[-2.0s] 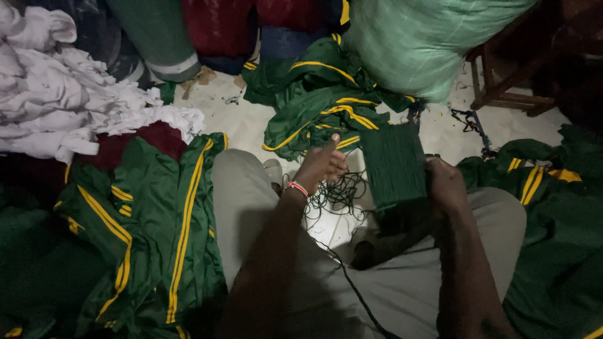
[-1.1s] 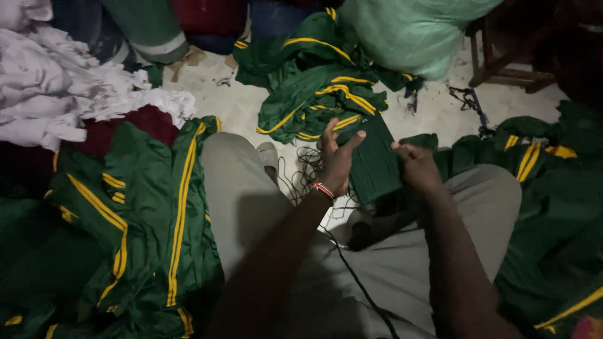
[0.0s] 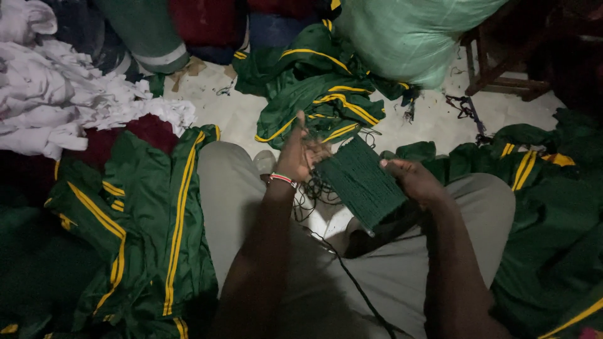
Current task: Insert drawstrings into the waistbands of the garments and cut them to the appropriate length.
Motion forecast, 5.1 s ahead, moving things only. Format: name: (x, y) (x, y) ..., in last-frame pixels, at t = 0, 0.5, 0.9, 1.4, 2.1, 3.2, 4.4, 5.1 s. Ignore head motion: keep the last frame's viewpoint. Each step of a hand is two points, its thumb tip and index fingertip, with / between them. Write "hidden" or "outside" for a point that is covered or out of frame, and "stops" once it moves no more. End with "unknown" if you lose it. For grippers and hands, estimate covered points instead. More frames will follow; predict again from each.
flat spool of dark green cord: (362, 183) (415, 132) (369, 193) (406, 131) (406, 146) (338, 168) (197, 87) (197, 87)
loose dark green drawstring cord: (316, 188) (325, 174) (313, 184) (321, 179) (320, 188) (303, 178) (314, 172) (305, 171)
long metal threading needle: hidden hidden hidden hidden hidden hidden (355, 169) (368, 167)
left hand: (299, 113)/(309, 129) (385, 189)/(395, 211) (261, 103)/(320, 93) (388, 210)/(397, 221) (323, 133)/(373, 137) (316, 134)/(309, 138) unknown
right hand: (386, 162)/(378, 169) (440, 132)/(427, 139) (397, 172)/(390, 175) (431, 134)/(423, 149) (432, 139)/(427, 151) (353, 150)/(361, 159) (355, 167)/(345, 159) (373, 159)/(358, 157)

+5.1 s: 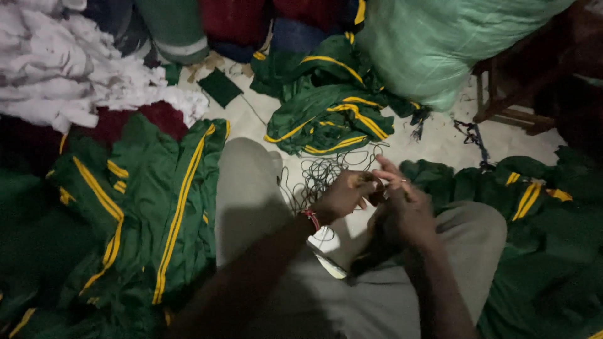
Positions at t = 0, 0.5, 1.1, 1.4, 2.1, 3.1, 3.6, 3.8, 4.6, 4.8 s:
loose dark green drawstring cord: (322, 179) (320, 173) (329, 163) (329, 179) (327, 174) (321, 174) (327, 173) (328, 174) stops
long metal threading needle: (388, 182) (368, 174) hidden hidden (356, 165) (360, 172) (368, 177) stops
left hand: (381, 183)/(384, 188) (352, 171)/(357, 174) (355, 185)/(355, 184) (347, 169)/(348, 166) (355, 165)/(355, 165) (354, 175)/(357, 180) (361, 174)/(364, 176) (364, 176)/(367, 175) (365, 177)/(369, 176) (362, 175)/(366, 180)
right hand: (395, 175)/(378, 171) (376, 176)/(370, 179) (347, 164)/(340, 168) (350, 154)/(344, 154) (356, 151)/(356, 151) (363, 166)/(363, 167) (367, 161)/(364, 162) (364, 160)/(361, 162) (368, 162)/(366, 162) (367, 165)/(367, 164)

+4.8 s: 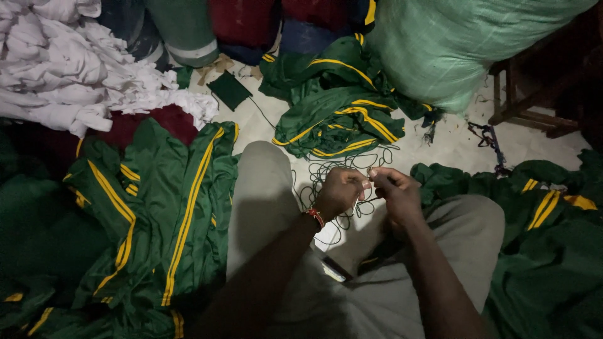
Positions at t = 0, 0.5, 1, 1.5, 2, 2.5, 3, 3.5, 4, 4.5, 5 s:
long metal threading needle: (373, 184) (371, 177) (372, 170) (369, 171) (369, 177) (370, 172) (369, 172) (369, 171) (373, 173) (367, 170) (354, 181)
left hand: (366, 182)/(370, 187) (361, 178)/(362, 186) (364, 175)/(359, 184) (361, 174)/(361, 183) (354, 183)/(350, 195) (361, 173)/(363, 178) (357, 175)/(358, 186) (361, 174)/(362, 181) (361, 177)/(364, 190) (365, 171)/(366, 166) (349, 185)/(353, 183)
right hand: (371, 173)/(371, 171) (373, 173)/(375, 170) (375, 167)/(376, 165) (374, 167)/(374, 166) (373, 175)/(375, 174) (373, 169)/(372, 169) (374, 168)/(373, 171) (372, 167)/(373, 166) (377, 169)/(379, 168) (373, 167)/(373, 168) (364, 190)/(359, 192)

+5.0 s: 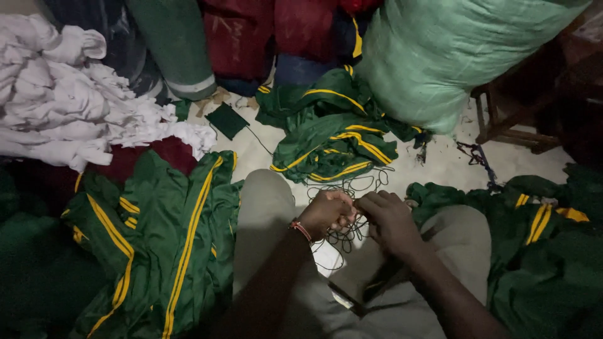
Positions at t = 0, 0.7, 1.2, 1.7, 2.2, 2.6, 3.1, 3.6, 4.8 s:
loose dark green drawstring cord: (345, 217) (358, 205) (360, 198) (341, 174) (328, 165) (328, 153) (330, 156) (327, 183) (357, 248)
long metal threading needle: (356, 204) (377, 185) (390, 173) (359, 137) (367, 124) (367, 117) (371, 130) hidden hidden
green track pants with yellow stripes: (322, 102) (322, 102) (322, 102) (322, 102) (322, 102) (322, 102) (328, 103) (405, 136) (381, 181)
left hand: (350, 209)/(354, 206) (355, 190)/(359, 189) (378, 180)/(376, 185) (358, 143)/(355, 143) (359, 119)/(357, 125) (354, 117)/(353, 115) (319, 103)/(317, 109) (429, 163)/(429, 156) (384, 129)/(372, 132)
right hand: (366, 213)/(361, 215) (380, 179)/(377, 178) (394, 168)/(391, 168) (363, 134)/(361, 149) (364, 120)/(365, 119) (374, 116)/(370, 133) (381, 124)/(376, 138) (427, 144)/(413, 158) (388, 185)/(428, 207)

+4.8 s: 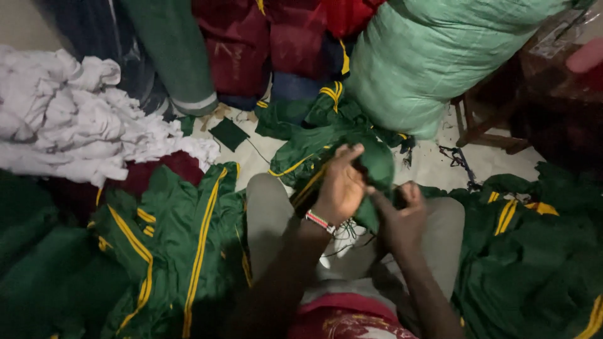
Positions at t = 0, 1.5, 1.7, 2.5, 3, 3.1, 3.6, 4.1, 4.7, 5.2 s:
loose dark green drawstring cord: (345, 235) (332, 180) (327, 179) (335, 180) (341, 186) (340, 187) (337, 188) (328, 182) (334, 172) (327, 170)
long metal threading needle: hidden (439, 139) (445, 167) (423, 185) (416, 201) (421, 212) (407, 203) (405, 193) hidden hidden
green track pants with yellow stripes: (363, 184) (388, 213) (379, 214) (383, 222) (387, 234) (388, 236) (392, 240) (385, 234) (392, 227) (394, 215)
left hand: (362, 145)/(353, 147) (381, 179)/(407, 164) (390, 172)/(393, 171) (397, 184)/(406, 180) (403, 202)/(413, 198) (402, 204)/(413, 199) (407, 203)/(415, 195) (400, 194)/(397, 181) (383, 193)/(384, 186) (385, 174)/(387, 172)
right hand: (366, 187)/(397, 203) (427, 165)/(436, 172) (446, 167)/(447, 192) (442, 185)/(457, 217) (432, 194)/(453, 226) (421, 202)/(435, 237) (407, 198)/(394, 194) (383, 181)/(382, 173) (429, 193)/(419, 197) (406, 174)/(414, 179)

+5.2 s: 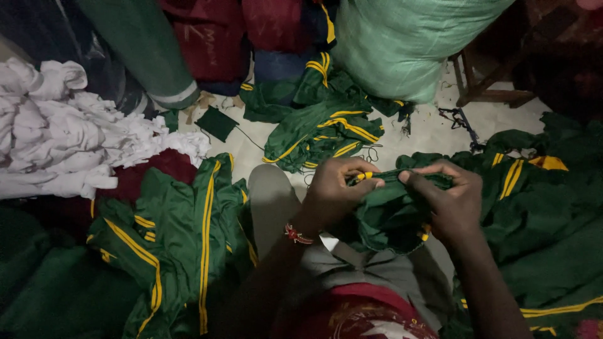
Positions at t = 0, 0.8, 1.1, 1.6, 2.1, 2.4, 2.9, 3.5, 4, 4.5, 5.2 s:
loose dark green drawstring cord: (316, 177) (304, 181) (306, 186) (309, 195) (315, 190) (320, 196) (317, 198) (326, 190) (326, 189) (326, 193) (374, 167)
green track pants with yellow stripes: (394, 212) (390, 202) (381, 195) (380, 210) (398, 200) (395, 214) (397, 217) (404, 213) (393, 219) (398, 208) (416, 182)
left hand: (380, 178)/(382, 174) (372, 158)/(350, 171) (371, 153)/(377, 162) (386, 176)/(393, 169) (372, 173)/(388, 159) (387, 177)/(390, 174) (360, 197)/(382, 184) (400, 192)/(399, 194) (397, 186)/(394, 196) (399, 176)/(381, 190) (382, 170)/(376, 167)
right hand: (404, 171)/(413, 175) (422, 180)/(423, 193) (408, 191)/(422, 151) (384, 176)/(387, 160) (444, 161)/(440, 169) (395, 179)/(397, 165) (434, 185)/(435, 194) (433, 177)/(441, 191) (413, 177)/(420, 191) (458, 168)/(414, 177) (493, 160)/(493, 154)

